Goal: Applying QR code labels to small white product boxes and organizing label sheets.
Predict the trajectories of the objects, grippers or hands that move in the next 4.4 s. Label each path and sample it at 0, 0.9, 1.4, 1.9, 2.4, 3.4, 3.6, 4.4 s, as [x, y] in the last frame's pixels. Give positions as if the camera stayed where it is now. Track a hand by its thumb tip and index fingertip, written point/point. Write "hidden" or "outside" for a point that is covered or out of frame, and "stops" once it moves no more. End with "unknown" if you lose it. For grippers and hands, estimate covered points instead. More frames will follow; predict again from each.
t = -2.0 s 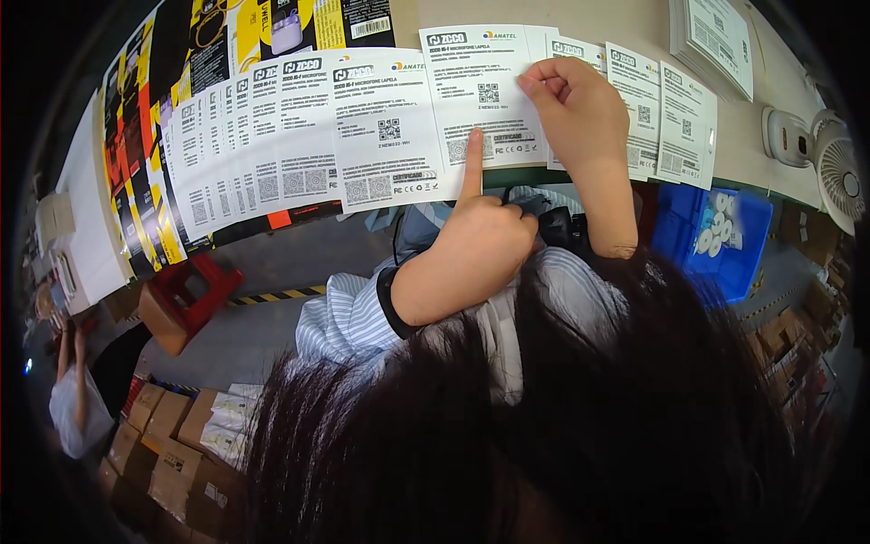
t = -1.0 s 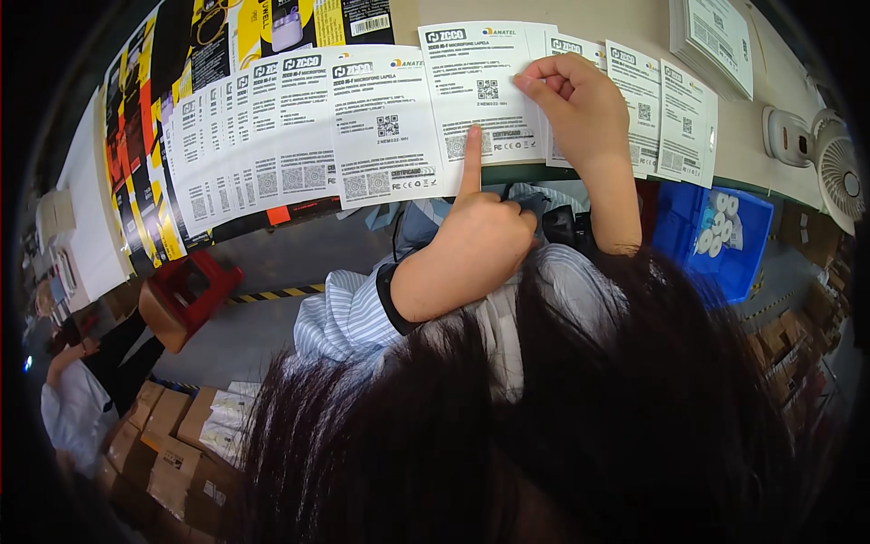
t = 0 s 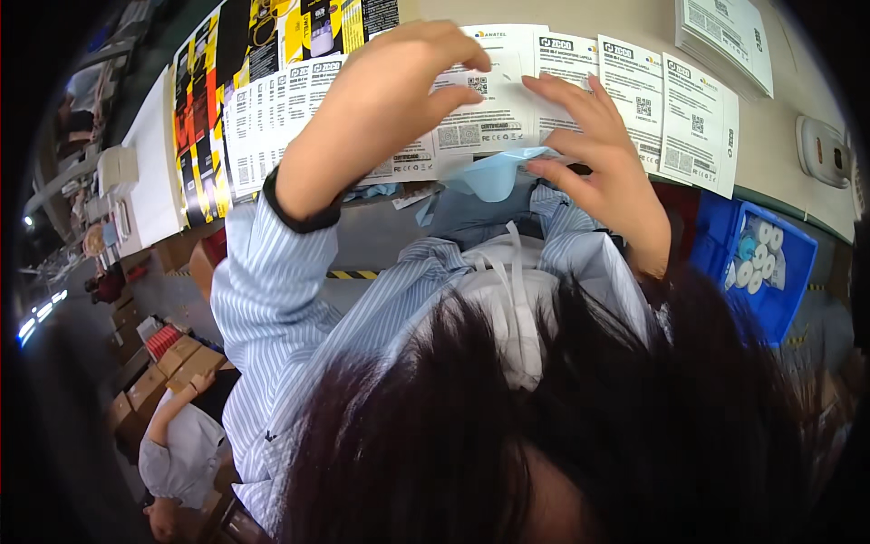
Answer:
blue-backed strip of QR labels: [495, 170] [483, 157] [482, 157] [479, 156] stops
left hand: [468, 92]/[476, 62] [498, 73]/[493, 63] [492, 77]/[489, 64] [493, 83]/[492, 72] [491, 76]/[490, 73] [496, 85]/[520, 51] [495, 86]/[503, 50] [487, 82]/[468, 44]
right hand: [536, 168]/[548, 155] [513, 144]/[538, 139] [512, 141]/[540, 141] [510, 139]/[539, 141] [512, 139]/[532, 137] [514, 143]/[542, 141] stops

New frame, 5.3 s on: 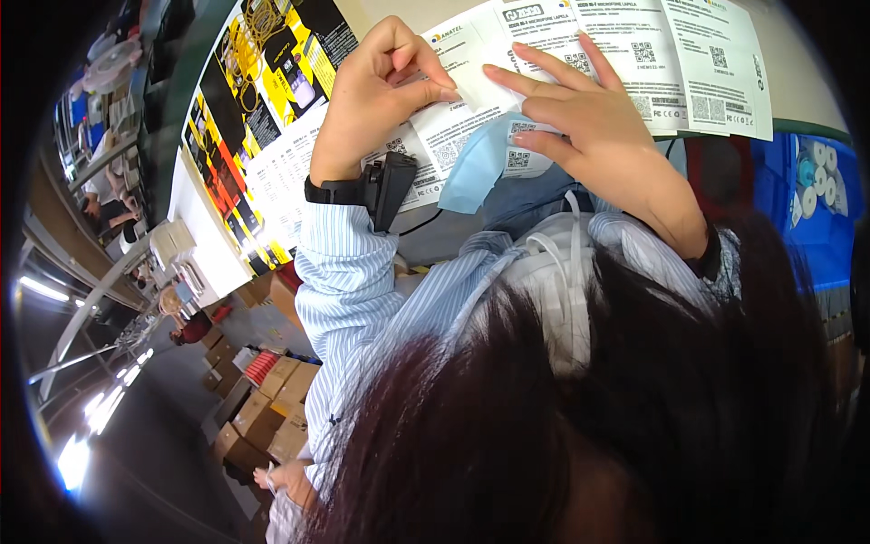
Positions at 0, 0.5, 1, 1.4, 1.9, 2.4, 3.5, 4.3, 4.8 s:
small QR code sticker: [470, 90] [456, 96] [451, 90] [419, 70] [424, 70] [463, 85] [525, 70] [500, 90] [499, 91]
white printed label sheet: [466, 92] [466, 92] [466, 92] [447, 69] [451, 70] [467, 90] [491, 92] stops
blue-backed strip of QR labels: [489, 156] [484, 159] [484, 158] [488, 168] [466, 169] hidden [513, 164] [525, 163] [522, 166]
left hand: [453, 91]/[394, 68] [437, 88]/[380, 69] [423, 94]/[369, 67] [433, 138]/[386, 81] [440, 167]/[430, 159] [515, 217]/[494, 211] [497, 169]/[480, 156] [503, 170]/[488, 160] [498, 171]/[485, 163]
right hand: [520, 134]/[557, 131] [518, 137]/[552, 132] [520, 137]/[561, 133] [529, 147]/[543, 132] [483, 82]/[513, 74] [478, 89]/[485, 64] [516, 57]/[545, 75] [497, 91]/[520, 73] [496, 92]/[515, 73]

